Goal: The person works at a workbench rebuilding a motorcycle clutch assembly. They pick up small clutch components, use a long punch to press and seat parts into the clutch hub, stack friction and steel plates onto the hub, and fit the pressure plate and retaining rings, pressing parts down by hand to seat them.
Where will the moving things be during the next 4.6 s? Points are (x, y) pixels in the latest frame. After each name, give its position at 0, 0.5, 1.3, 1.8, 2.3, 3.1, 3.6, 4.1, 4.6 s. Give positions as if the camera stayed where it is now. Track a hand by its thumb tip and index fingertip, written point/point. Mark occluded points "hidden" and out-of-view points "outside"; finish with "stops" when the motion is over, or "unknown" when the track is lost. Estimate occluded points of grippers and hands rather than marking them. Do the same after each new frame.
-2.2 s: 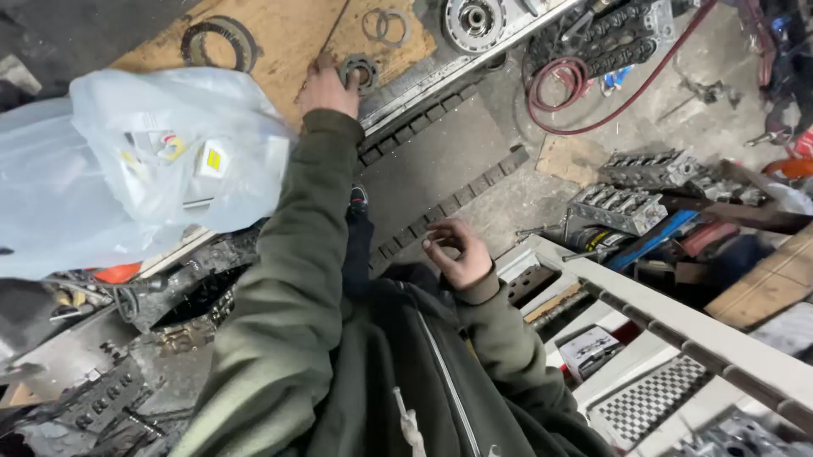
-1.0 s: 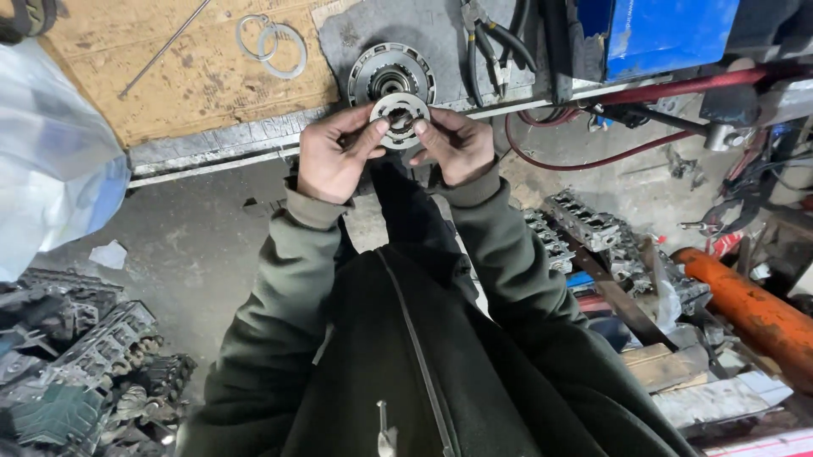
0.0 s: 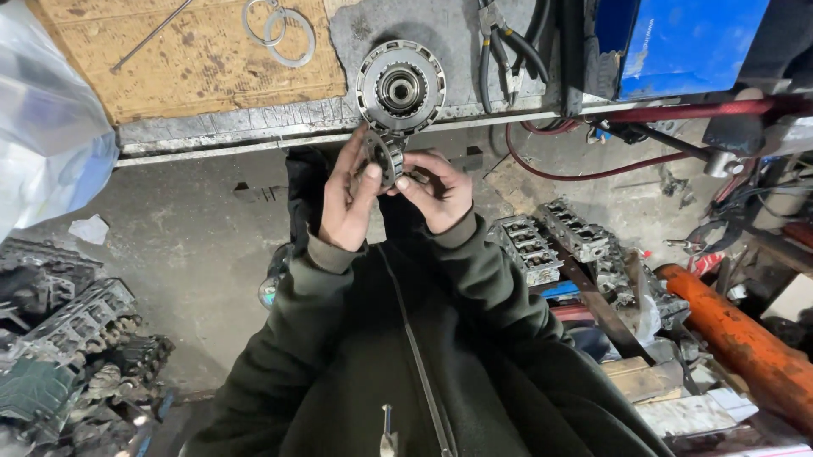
toothed metal clutch ring: (384, 160) (370, 159) (358, 151) (377, 149) (380, 158) (388, 153) (385, 153) (384, 150) (351, 144)
small metal inner race: (412, 176) (378, 167) (375, 162) hidden hidden hidden hidden hidden hidden
left hand: (370, 165)/(365, 126) (333, 151)/(391, 137) (327, 161)/(379, 123) (376, 165)/(378, 113) (419, 191)/(387, 114) (382, 164)/(373, 125) (382, 168)/(371, 132) (380, 163)/(371, 137) (377, 178)/(339, 121)
right hand: (404, 181)/(401, 158) (370, 192)/(369, 179) (366, 183)/(370, 173) (398, 188)/(393, 174) (428, 182)/(411, 167) (447, 161)/(409, 141) (442, 156)/(412, 145) (438, 151)/(410, 143) (401, 160)/(385, 151)

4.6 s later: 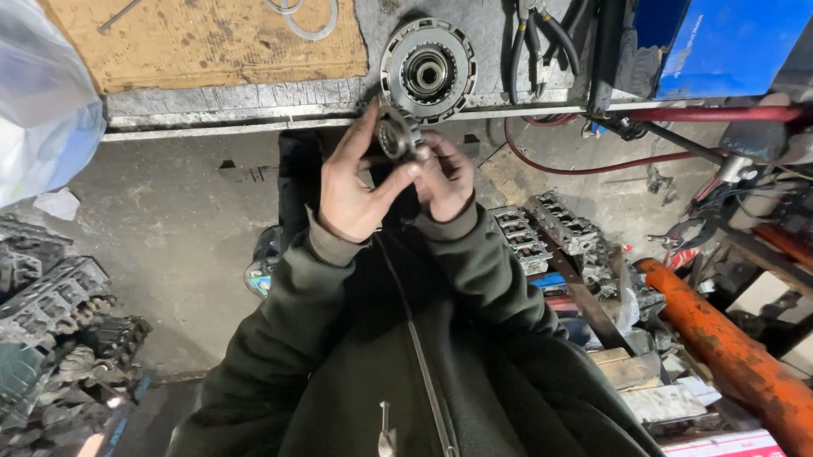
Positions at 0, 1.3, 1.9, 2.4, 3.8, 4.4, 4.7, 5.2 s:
toothed metal clutch ring: (396, 133) (234, 46) stops
long thin metal punch: (119, 14) (119, 14) (119, 14) (119, 14) (641, 185) (616, 171) (600, 204) (738, 162)
left hand: (414, 171)/(375, 103) (409, 119)/(384, 59) (394, 115)/(366, 35) (193, 8)/outside (478, 98)/outside (481, 92)/outside (492, 93)/outside (479, 77)/outside
right hand: (431, 150)/(412, 138) (520, 97)/(549, 62) (528, 101)/(553, 70) (496, 106)/(512, 74) (572, 190)/(569, 137) (614, 174)/(616, 120) outside (719, 125)/(660, 130)

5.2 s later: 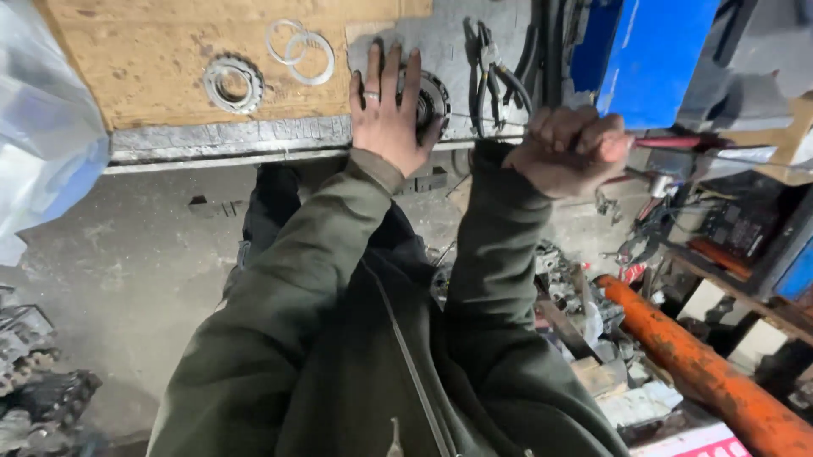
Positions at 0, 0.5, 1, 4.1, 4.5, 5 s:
long thin metal punch: (610, 141) (487, 151) (516, 155) hidden (578, 175) (534, 169)
round slotted clutch hub: (409, 104) (409, 104) (409, 104) (409, 104) (438, 118) (430, 112)
left hand: (437, 122)/(409, 54) (439, 120)/(410, 57) (440, 124)/(410, 65) (377, 93)/(387, 92) (401, 144)/(407, 135) (404, 157)/(411, 142)
right hand: (626, 142)/(585, 150) (578, 153)/(543, 149) (575, 147)/(539, 144) (556, 147)/(530, 153) (541, 167)/(507, 175) (483, 138)/(467, 146)

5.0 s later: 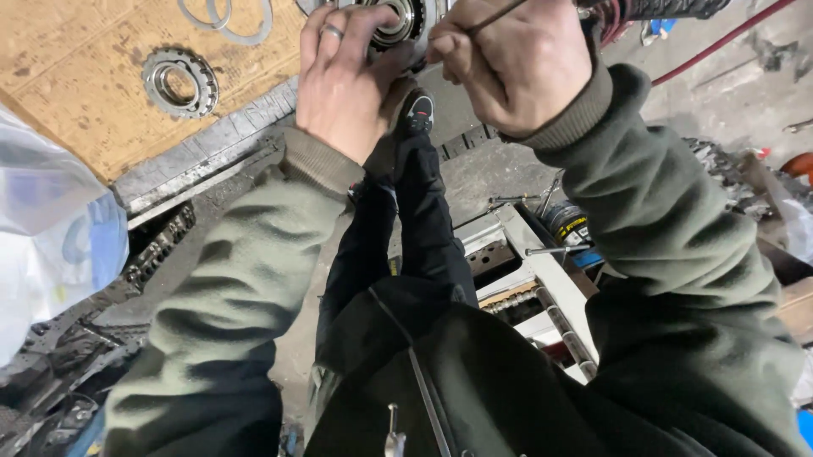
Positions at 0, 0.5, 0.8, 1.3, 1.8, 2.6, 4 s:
long thin metal punch: (480, 25) (425, 50) (423, 47) hidden hidden (537, 107) (504, 138)
round slotted clutch hub: (394, 18) (390, 17) (384, 13) (380, 6) (379, 8) (390, 20) (372, 13)
left hand: (399, 97)/(399, 73) (404, 89)/(413, 65) (407, 86)/(406, 71) (374, 69)/(376, 33) (384, 47)/(380, 16) (405, 82)/(391, 40) (424, 76)/(395, 50)
right hand: (469, 21)/(456, 46) (437, 3)/(446, 18) (419, 10)/(428, 16) (425, 13)/(439, 23) (401, 13)/(422, 10) (575, 145)/(581, 148) (522, 165)/(538, 188)

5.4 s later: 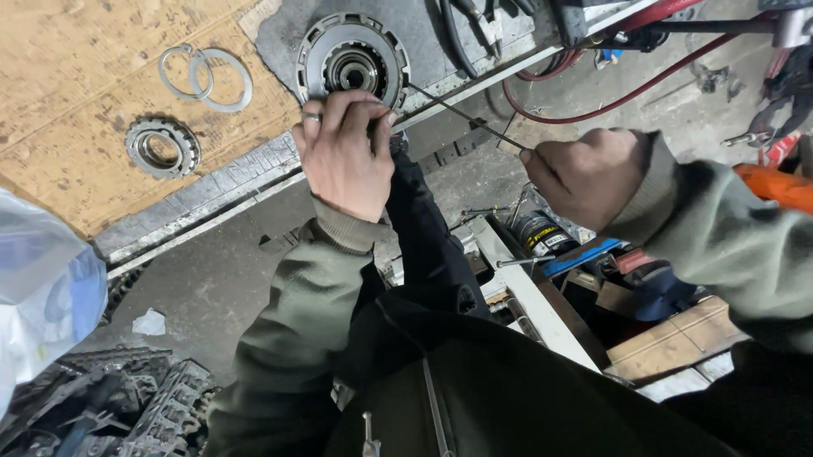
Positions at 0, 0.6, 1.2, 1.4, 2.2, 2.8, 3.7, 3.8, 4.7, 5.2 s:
long thin metal punch: (502, 136) (504, 125) (506, 91) (503, 86) (495, 127) (493, 124) (492, 127) (494, 116) (504, 76) (507, 69)
left hand: (392, 118)/(382, 118) (394, 120)/(385, 115) (390, 124)/(381, 118) (387, 125)/(378, 122) (392, 126)/(383, 121) (392, 127)/(382, 121) (390, 129)/(381, 123) (391, 129)/(381, 123) stops
right hand: (532, 166)/(546, 165) (536, 147)/(550, 161) (542, 111)/(552, 115) (549, 112)/(561, 106) (519, 160)/(540, 194) (517, 154)/(534, 186) (515, 154)/(536, 177) (520, 143)/(539, 163) (535, 94)/(558, 108) (537, 87)/(562, 92)

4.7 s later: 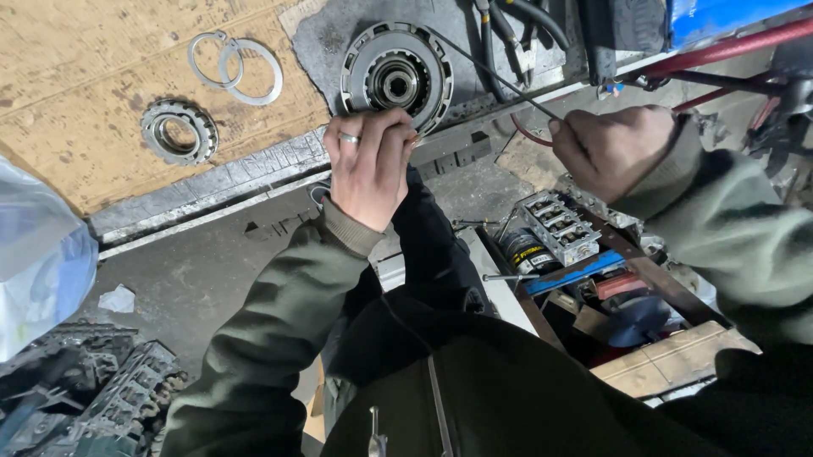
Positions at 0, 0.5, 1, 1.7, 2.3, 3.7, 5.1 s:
long thin metal punch: (531, 102) (533, 93) (534, 93) (544, 74) (525, 62) (554, 77) (537, 1)
round slotted clutch hub: (396, 81) (396, 81) (396, 81) (396, 81) (375, 82) (386, 90) (376, 103)
left hand: (411, 145)/(406, 134) (412, 143)/(409, 137) (413, 144)/(410, 136) (411, 142)/(404, 136) (385, 161)/(380, 152) (411, 165)/(402, 151) (385, 176)/(383, 162)
right hand: (560, 124)/(578, 139) (560, 116)/(581, 124) (559, 111)/(582, 117) (572, 86)/(598, 88) (574, 68)/(599, 52) (589, 89)/(621, 93) (546, 36)/(563, 57)

